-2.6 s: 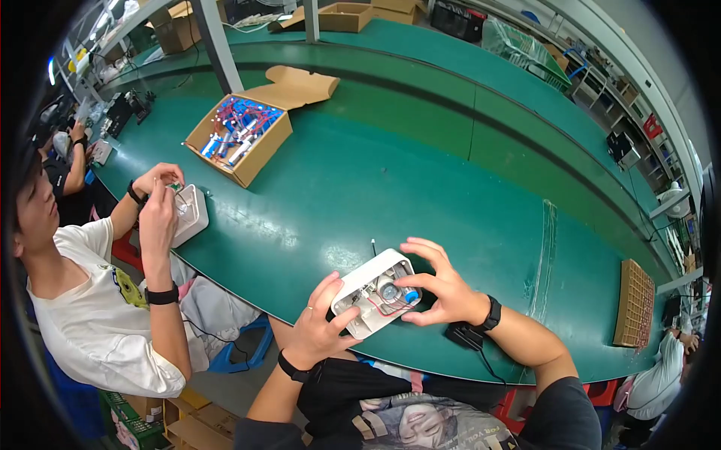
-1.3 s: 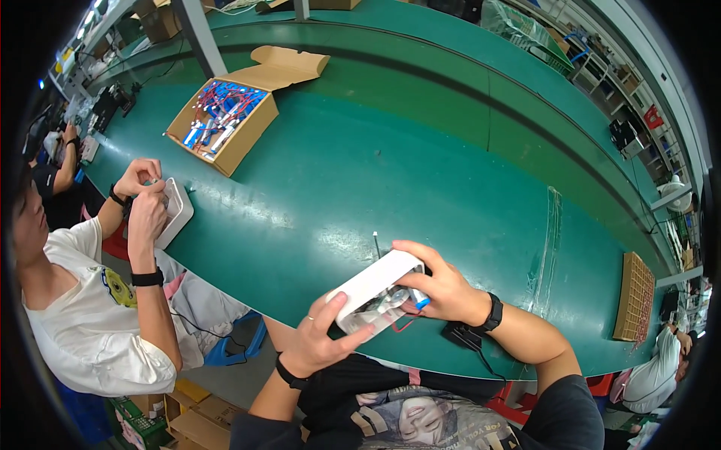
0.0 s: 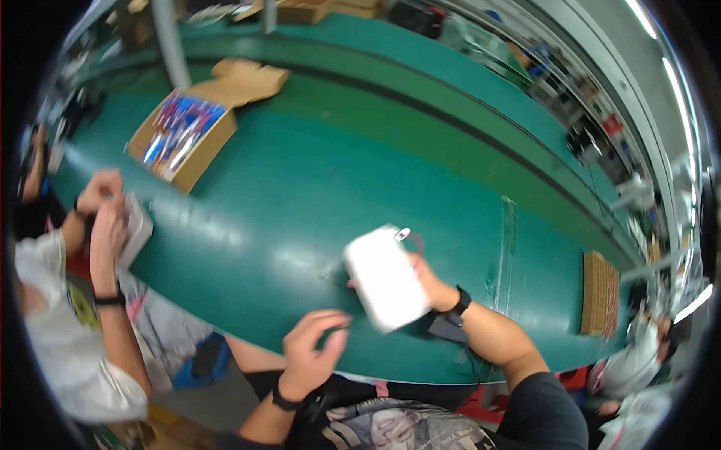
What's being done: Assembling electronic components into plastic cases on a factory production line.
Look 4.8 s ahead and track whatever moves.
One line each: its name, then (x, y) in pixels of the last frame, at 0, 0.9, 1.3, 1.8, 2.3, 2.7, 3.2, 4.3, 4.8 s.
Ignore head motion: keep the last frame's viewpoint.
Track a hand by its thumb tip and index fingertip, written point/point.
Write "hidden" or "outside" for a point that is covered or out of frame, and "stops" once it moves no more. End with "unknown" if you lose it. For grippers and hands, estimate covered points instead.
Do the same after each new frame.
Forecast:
white plastic case: (386, 279) (336, 304) (340, 312) (342, 326) stops
green circuit board: (313, 297) (313, 297) (323, 297) (325, 330) (325, 336) (314, 334) (326, 313) (327, 316) (323, 306)
blue battery: hidden (376, 298) (378, 314) (380, 338) stops
left hand: (343, 332)/(343, 320) (295, 319)/(286, 279) (317, 307)/(314, 289) (320, 333)/(319, 327) (321, 342)/(319, 336) (319, 331)/(318, 327) (326, 316)/(322, 312) (337, 309)/(330, 307) (316, 309)/(310, 303)
right hand: (384, 280)/(359, 263) (357, 315)/(347, 288) (362, 333)/(358, 300) (384, 346)/(372, 321) (381, 324)/(371, 312) (370, 316)/(370, 312) (367, 312)/(369, 310) (378, 305)/(378, 301) (370, 304)/(371, 294)

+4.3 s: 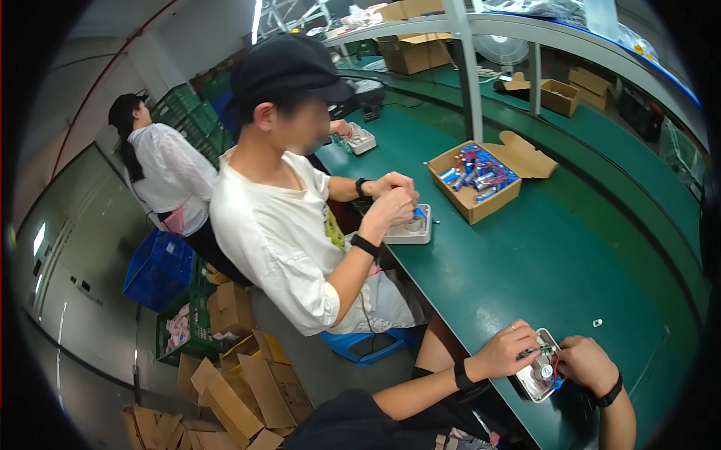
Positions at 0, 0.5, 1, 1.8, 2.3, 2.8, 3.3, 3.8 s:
green circuit board: (532, 352) (538, 342) (560, 341) (580, 352) stops
small white plastic button piece: hidden hidden (562, 365) (576, 358) (562, 342) (565, 339) (556, 343) (558, 344)
left hand: (536, 354)/(534, 349) (523, 347)/(524, 340) (542, 341)/(547, 335) (510, 358)/(524, 331) (543, 348)/(550, 333) (537, 339)/(540, 334) (538, 342)/(538, 340) (536, 340)/(541, 341)
right hand: (558, 368)/(559, 365) (557, 362)/(561, 356) (562, 369)/(559, 364) (580, 361)/(575, 357) (568, 344)/(560, 339) (568, 350)/(569, 344) (557, 361)/(560, 354) (559, 361)/(561, 355)

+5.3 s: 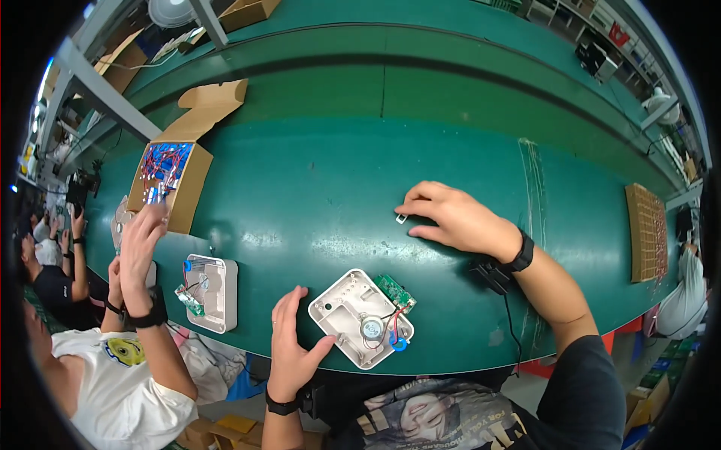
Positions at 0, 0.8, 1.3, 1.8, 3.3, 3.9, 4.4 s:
flat white plastic tab with a hole: (401, 217) (352, 307) (351, 320) (333, 304) hidden hidden hidden
left hand: (334, 336)/(299, 289) (335, 328)/(311, 305) (348, 322)/(339, 318) (335, 311)/(328, 311) (349, 337)/(334, 313) (346, 340)/(335, 315) (352, 350)/(331, 300)
right hand: (413, 228)/(404, 211) (363, 310)/(356, 299) (353, 318)/(339, 307) (360, 310)/(343, 300) (352, 315)/(340, 303) (433, 284)/(423, 277) (422, 301)/(401, 287)

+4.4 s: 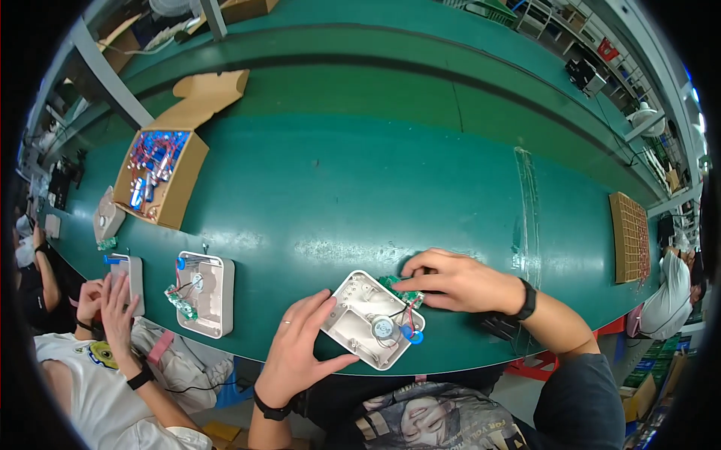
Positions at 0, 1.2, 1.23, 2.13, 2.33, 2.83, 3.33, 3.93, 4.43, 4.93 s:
white plastic case: (371, 319) (371, 319) (371, 319) (371, 327) (373, 332) (373, 332) (373, 332) (387, 307) (391, 306) (393, 317)
green circuit board: (400, 288) (376, 280) (375, 281) (345, 284) (345, 279) (349, 273) (350, 280) (373, 247) (366, 280) (370, 285)
blue battery: (412, 334) (412, 334) (412, 334) (412, 334) (411, 314) (397, 257) (426, 233) stops
left hand: (356, 354)/(336, 303) (362, 290)/(359, 275) (361, 290)/(359, 275) (343, 290)/(339, 277) (344, 286)/(338, 274) (337, 273)/(339, 274) (341, 305)/(319, 281) (358, 303)/(336, 252) (360, 293)/(349, 257) (364, 298)/(358, 278)
right hand: (425, 303)/(404, 289) (387, 273)/(373, 251) (386, 271)/(372, 250) (409, 326)/(392, 302) (407, 317)/(390, 296) (391, 271)/(376, 255) (381, 287)/(374, 278) (399, 260)/(397, 252) (395, 274)/(389, 266) (403, 286)/(398, 278)

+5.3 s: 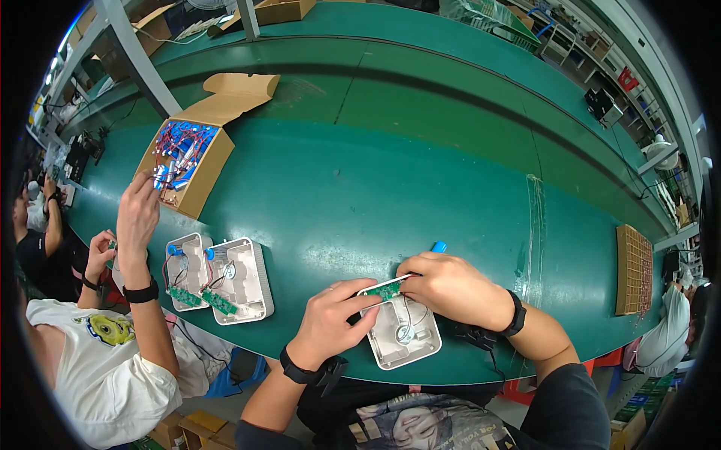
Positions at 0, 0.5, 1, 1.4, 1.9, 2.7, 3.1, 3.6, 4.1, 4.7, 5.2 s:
blue battery: (437, 249) (437, 249) (428, 269) (426, 258) (426, 258) (426, 258) (426, 258) (426, 258) (426, 258) (431, 265) (414, 297)
right hand: (411, 296)/(408, 290) (417, 297)/(409, 292) (432, 279)/(423, 269) (427, 315)/(418, 297) (425, 300)/(417, 285) (417, 315)/(402, 304) unknown

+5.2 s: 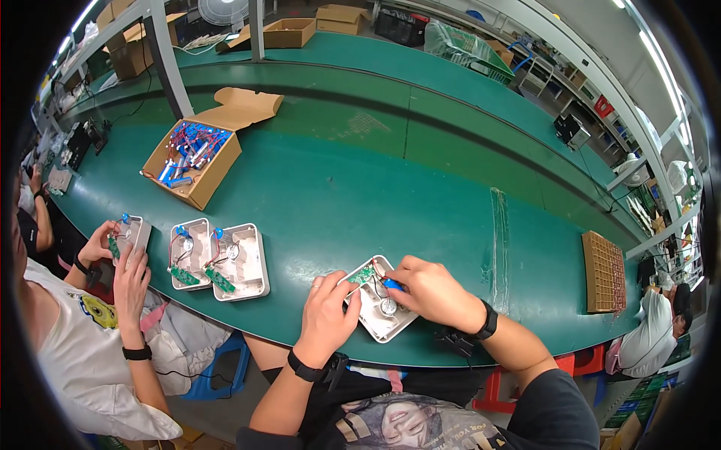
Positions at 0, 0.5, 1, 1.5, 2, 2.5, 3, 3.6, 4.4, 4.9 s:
white plastic case: (380, 299) (374, 299) (373, 299) (380, 297) (395, 300) (449, 194) (482, 157) (516, 169) stops
blue battery: (393, 285) (388, 282) (459, 225) (519, 169) stops
white plastic case: (239, 262) (239, 262) (239, 262) (239, 262) (239, 262) (239, 262) (239, 262) (390, 274) (385, 288) (390, 289)
green circuit board: (220, 280) (220, 280) (220, 280) (220, 280) (220, 280) (220, 280) (220, 280) (362, 261) (377, 255) (389, 262)
blue battery: (219, 233) (219, 233) (219, 233) (219, 233) (219, 233) (219, 233) (219, 233) (219, 233) (430, 266) hidden
left hand: (355, 293)/(354, 288) (355, 293)/(353, 288) (355, 294)/(353, 288) (354, 293)/(351, 288) (350, 294)/(348, 287) outside/(492, 446) (326, 319)/(320, 288) (357, 301)/(361, 284) (371, 262)/(366, 256) (374, 272)/(368, 250)
right hand: (389, 293)/(388, 278) (385, 285)/(385, 274) (387, 289)/(385, 276) (382, 341)/(393, 284) (367, 341)/(390, 284) (446, 219)/(465, 185) (469, 170)/(494, 160) (410, 249)/(404, 228) (431, 268)/(425, 249) (409, 277)/(404, 265)

